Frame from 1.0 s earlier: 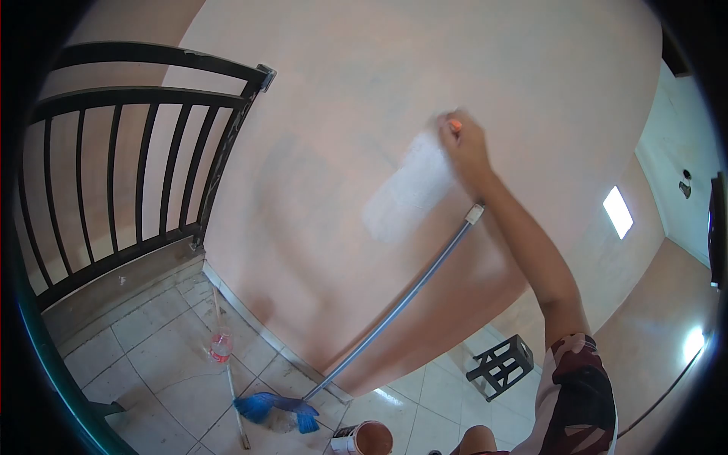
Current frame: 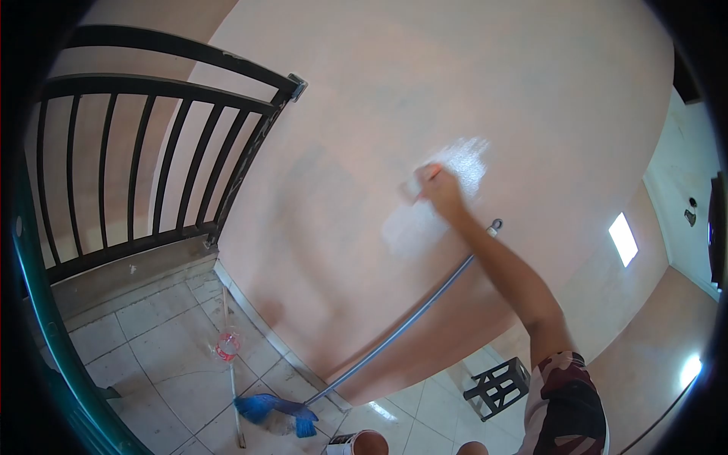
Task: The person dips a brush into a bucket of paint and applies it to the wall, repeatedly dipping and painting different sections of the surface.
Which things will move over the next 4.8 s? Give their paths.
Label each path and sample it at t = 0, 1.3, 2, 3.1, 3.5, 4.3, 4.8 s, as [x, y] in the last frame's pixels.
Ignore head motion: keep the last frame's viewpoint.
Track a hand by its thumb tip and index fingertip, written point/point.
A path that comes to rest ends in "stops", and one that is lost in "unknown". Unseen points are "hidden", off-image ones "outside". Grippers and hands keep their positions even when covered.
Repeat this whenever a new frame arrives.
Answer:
paintbrush with orange-tipped handle: [421, 182] [429, 146] [391, 172] [431, 419] [400, 426] [381, 429] [380, 429]
right hand: [421, 171]/[419, 179] [426, 147]/[424, 148] [387, 179]/[383, 178] [431, 419]/[429, 417] [399, 429]/[395, 430] [377, 436]/[375, 428] [378, 434]/[377, 425]

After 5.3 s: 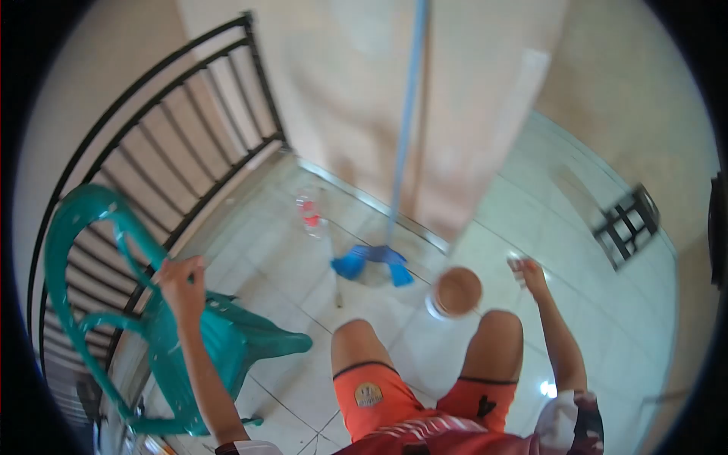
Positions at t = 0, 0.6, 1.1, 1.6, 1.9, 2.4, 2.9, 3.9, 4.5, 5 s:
paintbrush with orange-tipped handle: [518, 265] [534, 280] [508, 296] [514, 294] [498, 275] [484, 267] [478, 264] [529, 245] [524, 266] [525, 262]
left hand: [196, 264]/[195, 260] [302, 263]/[300, 251] [416, 294]/[411, 285] [426, 299]/[423, 298] [422, 285]/[424, 283] [418, 283]/[423, 284] [416, 284]/[421, 285] [514, 300]/[519, 284] [509, 320]/[518, 306] [506, 325]/[519, 314]
right hand: [519, 261]/[515, 264] [558, 290]/[543, 285] [516, 303]/[505, 299] [522, 301]/[510, 296] [500, 281]/[492, 276] [475, 276]/[479, 271] [474, 273]/[472, 268] [543, 264]/[535, 251] [537, 286]/[531, 273] [537, 282]/[530, 269]

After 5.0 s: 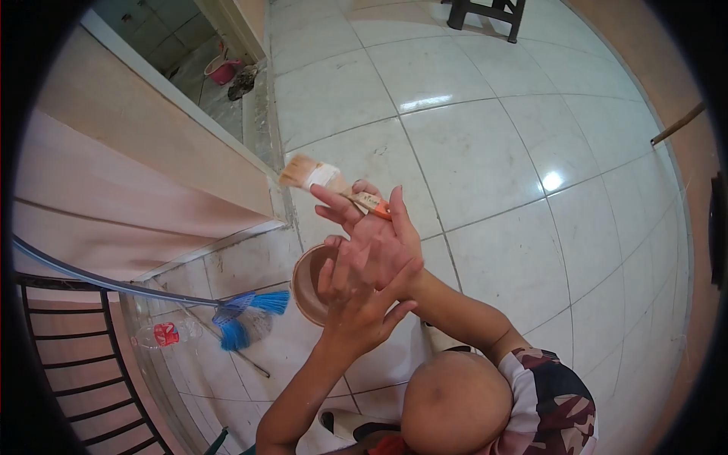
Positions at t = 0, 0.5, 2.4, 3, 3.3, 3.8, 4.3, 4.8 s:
paintbrush with orange-tipped handle: [333, 185] [344, 196] [318, 287] [311, 290] [314, 293] stops
left hand: [410, 300]/[415, 268] [405, 313]/[411, 285] unknown
right hand: [396, 187]/[354, 190] [402, 203]/[365, 201] [320, 293]/[322, 292] [313, 299]/[326, 295] [320, 303]/[333, 296] [320, 301]/[333, 295] [317, 308]/[333, 299] [318, 301]/[334, 295]

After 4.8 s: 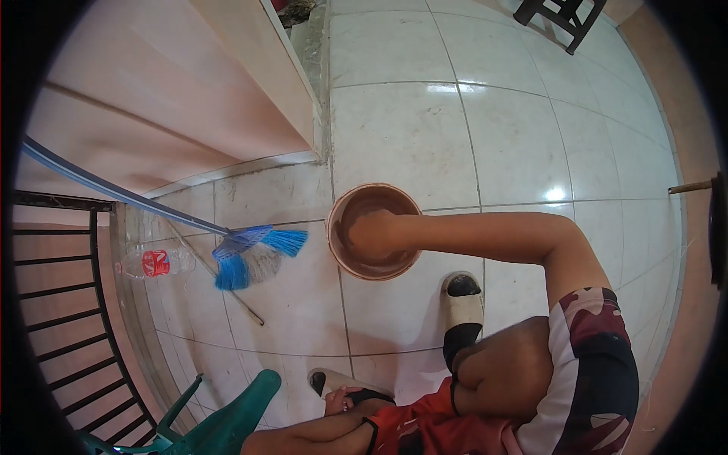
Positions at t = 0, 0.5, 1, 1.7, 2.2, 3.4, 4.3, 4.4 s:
paintbrush with orange-tipped handle: [347, 240] [349, 239] [350, 238] hidden hidden [354, 216] [359, 209] [357, 205]
left hand: [343, 385]/[358, 390] [343, 382]/[359, 389] [340, 383]/[358, 391] [340, 383]/[358, 390] [338, 382]/[357, 389] [338, 383]/[358, 390] [349, 372]/[359, 373] [347, 368]/[355, 368]
right hand: [352, 247]/[368, 244] [371, 247]/[375, 244] [370, 239]/[371, 236] [383, 233]/[380, 228] [385, 237]/[383, 233] [364, 216]/[375, 210] [350, 197]/[355, 202] [352, 186]/[355, 196]

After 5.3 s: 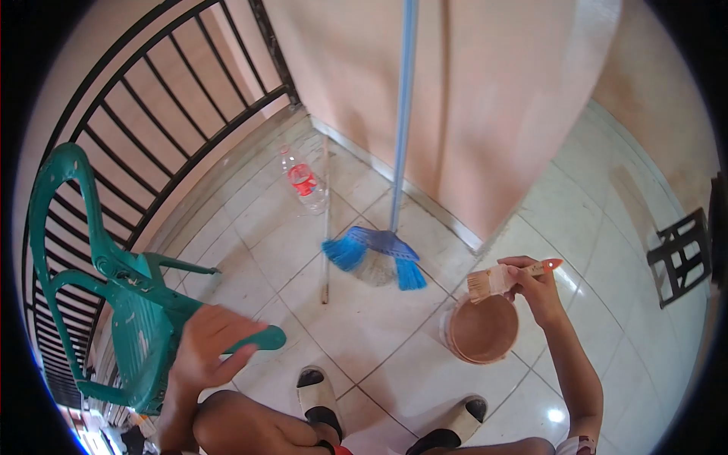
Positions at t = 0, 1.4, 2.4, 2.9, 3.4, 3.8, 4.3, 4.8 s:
paintbrush with orange-tipped handle: [506, 276] outside outside outside outside [366, 24] outside outside
left hand: [247, 341]/[254, 324] [191, 231]/[195, 225] [195, 236]/[200, 231] stops
right hand: [513, 268]/[503, 265] outside [312, 1]/outside outside outside [364, 26]/[362, 17] outside outside

